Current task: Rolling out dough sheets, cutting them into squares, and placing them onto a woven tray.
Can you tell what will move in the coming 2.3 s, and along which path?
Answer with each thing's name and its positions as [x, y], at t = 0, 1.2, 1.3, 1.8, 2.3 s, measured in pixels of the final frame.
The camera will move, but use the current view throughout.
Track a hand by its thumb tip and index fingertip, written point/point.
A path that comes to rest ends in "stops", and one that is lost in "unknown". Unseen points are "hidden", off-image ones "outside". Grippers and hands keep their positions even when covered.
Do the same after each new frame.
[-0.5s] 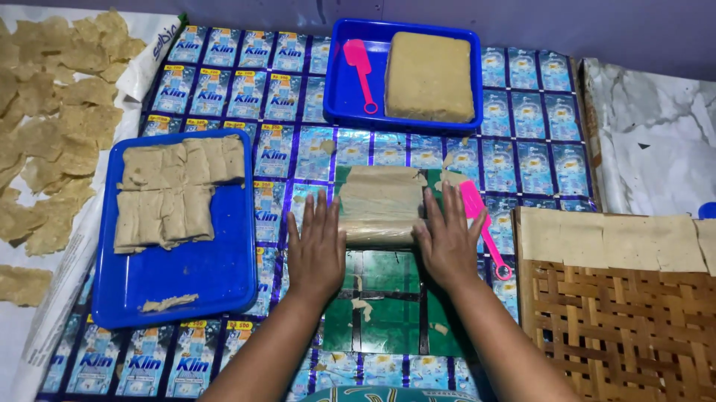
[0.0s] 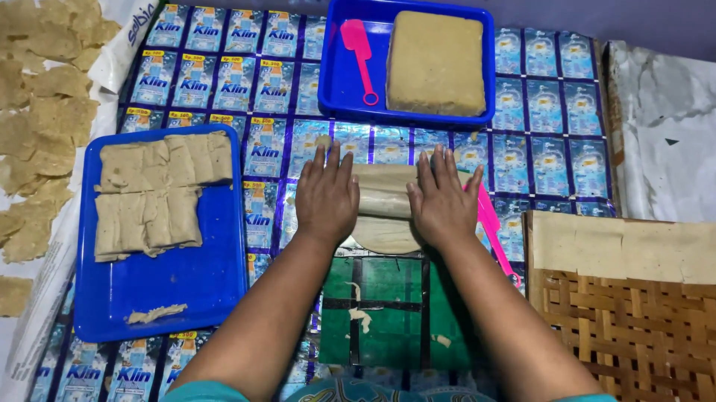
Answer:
plastic-wrapped rolling pin: [384, 203] [395, 239] [388, 223] [309, 184] [310, 184]
pink plastic spatula: [491, 227] [491, 227] [478, 215] [470, 214] [489, 206]
left hand: [356, 178]/[350, 154] [349, 255]/[343, 225] [346, 256]/[329, 231] [305, 233]/[289, 218] [304, 232]/[291, 219]
right hand: [409, 186]/[422, 157] [461, 222]/[463, 210] [472, 211]/[485, 200] [459, 223]/[474, 200] [465, 195]/[460, 192]

